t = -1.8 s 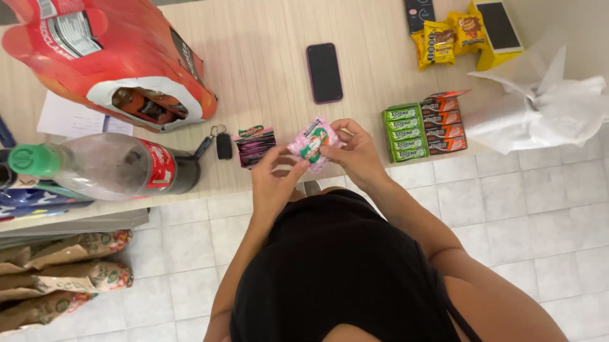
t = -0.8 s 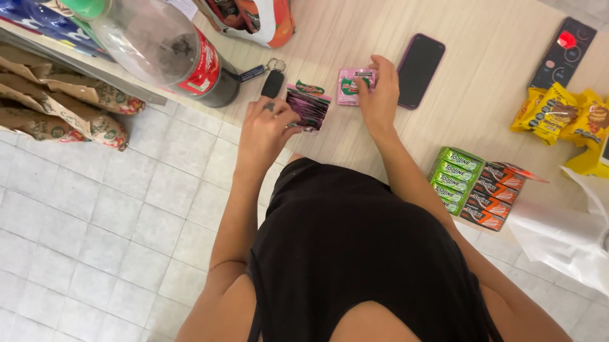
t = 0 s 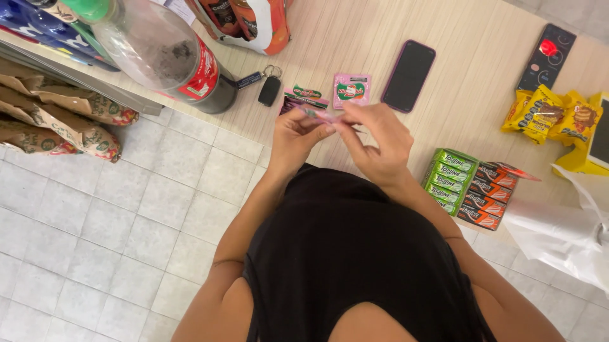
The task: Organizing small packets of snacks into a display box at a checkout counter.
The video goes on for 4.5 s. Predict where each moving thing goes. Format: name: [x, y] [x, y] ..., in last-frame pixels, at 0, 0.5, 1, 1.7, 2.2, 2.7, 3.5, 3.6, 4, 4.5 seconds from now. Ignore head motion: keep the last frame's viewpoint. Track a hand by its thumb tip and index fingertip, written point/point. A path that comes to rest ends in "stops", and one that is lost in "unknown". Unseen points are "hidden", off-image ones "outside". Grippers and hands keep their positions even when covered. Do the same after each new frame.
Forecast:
pink snack packet with green logo: [322, 116] [328, 117] [351, 90] [349, 91] [349, 91] [349, 91] hidden hidden hidden hidden
pink snack packet with green logo: hidden hidden hidden [323, 111] [334, 126] [334, 126] [356, 91] stops
left hand: [340, 127]/[330, 114] [314, 108]/[310, 90] [291, 108]/[289, 116] [308, 106]/[303, 106] [337, 134]/[336, 129] [322, 114]/[321, 105] [304, 116]/[300, 105] [302, 117]/[299, 106] [294, 109]/[295, 117] [300, 108]/[301, 115]
right hand: [334, 120]/[344, 105] [336, 133]/[352, 96] [352, 91]/[370, 78] [323, 120]/[332, 107] [338, 119]/[347, 113] [334, 126]/[348, 128] [355, 97]/[375, 76] [356, 95]/[371, 78] [352, 97]/[358, 86] [315, 125]/[318, 107]

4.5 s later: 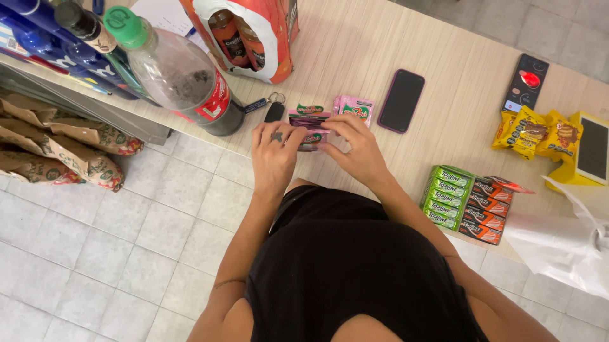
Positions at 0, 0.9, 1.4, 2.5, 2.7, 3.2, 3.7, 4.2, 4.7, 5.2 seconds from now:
pink snack packet with green logo: [311, 139] [335, 145] [367, 107] [365, 107] [365, 107] [365, 107] hidden hidden hidden hidden
pink snack packet with green logo: hidden hidden hidden [317, 137] [326, 132] [332, 135] [362, 110] [358, 112] stops
pink snack packet with green logo: hidden hidden hidden hidden hidden hidden hidden hidden [334, 132] [345, 146]
left hand: [304, 127]/[304, 133] [320, 144]/[321, 144] [297, 126]/[299, 120] [307, 129]/[306, 134] [315, 128]/[307, 130] [328, 143]/[319, 135] [298, 122]/[302, 131] [296, 121]/[304, 128] [333, 138]/[328, 139] [331, 150]/[331, 146]
right hand: [317, 143]/[320, 126] [347, 145]/[352, 141] [366, 104]/[376, 91] [319, 148]/[330, 113] [321, 142]/[326, 124] [338, 133]/[351, 115] [367, 117]/[372, 109] [362, 117]/[364, 107] [341, 132]/[355, 132] [347, 146]/[353, 120]

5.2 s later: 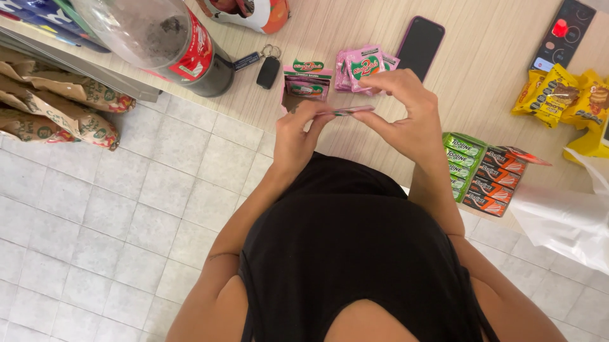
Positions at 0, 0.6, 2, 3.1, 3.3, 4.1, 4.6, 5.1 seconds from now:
pink cardboard display box: [305, 85] [309, 87] [313, 56] [302, 82] [304, 80] [314, 74] [313, 77] [309, 78]
pink snack packet with green logo: [348, 111] [365, 65] [362, 65] [362, 65] [362, 65] [360, 66] [365, 50] [308, 70]
pink snack packet with green logo: hidden hidden [353, 107] [340, 114] stops
left hand: [333, 114]/[332, 110] [296, 85]/[298, 88] [336, 101]/[338, 102] [292, 113]/[310, 107] [299, 110]/[311, 107] [303, 112]/[313, 105] [304, 113]/[312, 111] [304, 113]/[312, 106]
right hand: [351, 112]/[359, 81] [368, 69]/[385, 49] [355, 125]/[362, 100] [316, 84]/[307, 76] [310, 80]/[314, 89] [359, 74]/[366, 44] [374, 48]/[378, 53] [321, 63]/[324, 70]

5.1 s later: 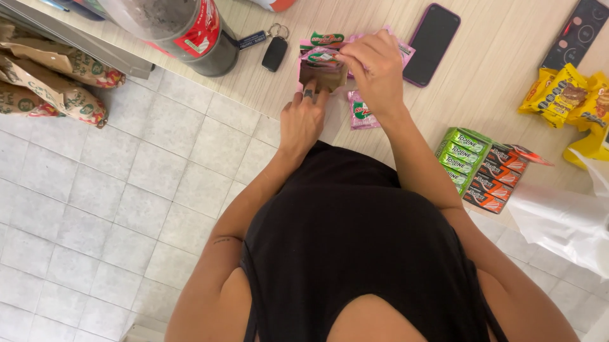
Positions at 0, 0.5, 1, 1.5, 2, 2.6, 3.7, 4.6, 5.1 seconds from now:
pink snack packet with green logo: hidden hidden hidden [392, 54] [392, 54] [388, 55] [318, 64] hidden hidden
pink snack packet with green logo: [378, 60] [378, 58] [379, 56] [382, 38] [325, 65] hidden hidden hidden hidden
left hand: [313, 102]/[322, 95] [309, 102]/[324, 88] [312, 100]/[320, 71] [310, 100]/[320, 74] [311, 102]/[320, 78] [309, 103]/[316, 77] [310, 103]/[320, 81] [310, 106]/[322, 79] [308, 100]/[314, 78]
right hand: [338, 50]/[341, 58] [338, 51]/[342, 58] [376, 61]/[378, 33] [406, 29]/[404, 32] [344, 50]/[346, 66] [390, 72]/[405, 33] [329, 62]/[331, 70] [330, 84]/[329, 32] [372, 75]/[380, 38]

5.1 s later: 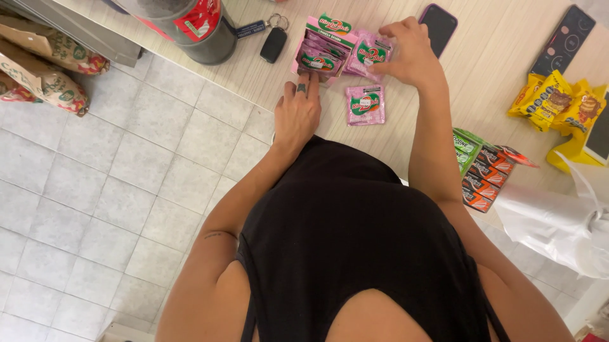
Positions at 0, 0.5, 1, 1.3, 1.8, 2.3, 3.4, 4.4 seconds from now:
pink snack packet with green logo: hidden hidden hidden hidden [367, 54] [371, 49] [326, 60] hidden
pink snack packet with green logo: [372, 54] [374, 44] [327, 55] [319, 61] hidden hidden hidden hidden
right hand: [370, 72]/[379, 36] [386, 37]/[389, 39] [337, 49]/[338, 53] [321, 63]/[324, 58] [363, 70]/[376, 35] [385, 38]/[382, 35] [335, 53]/[327, 54] [412, 21]/[408, 25]

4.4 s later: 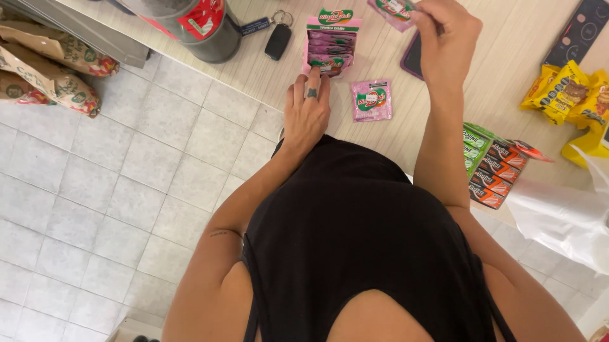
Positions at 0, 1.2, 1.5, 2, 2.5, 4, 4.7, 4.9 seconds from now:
pink snack packet with green logo: [395, 10] [337, 55] hidden hidden hidden hidden hidden hidden
pink snack packet with green logo: [371, 100] [371, 100] [371, 100] [371, 106] [336, 59] [327, 76] stops
left hand: [315, 89]/[324, 77] [331, 77]/[315, 7] [331, 76]/[316, 8] [331, 74]/[315, 9] [331, 73]/[312, 9] [330, 77]/[316, 21] stops
right hand: [418, 13]/[413, 18] [339, 57]/[344, 52] [336, 68]/[375, 4] [369, 121]/[373, 94] [340, 54]/[343, 45] [329, 54]/[335, 62] stops

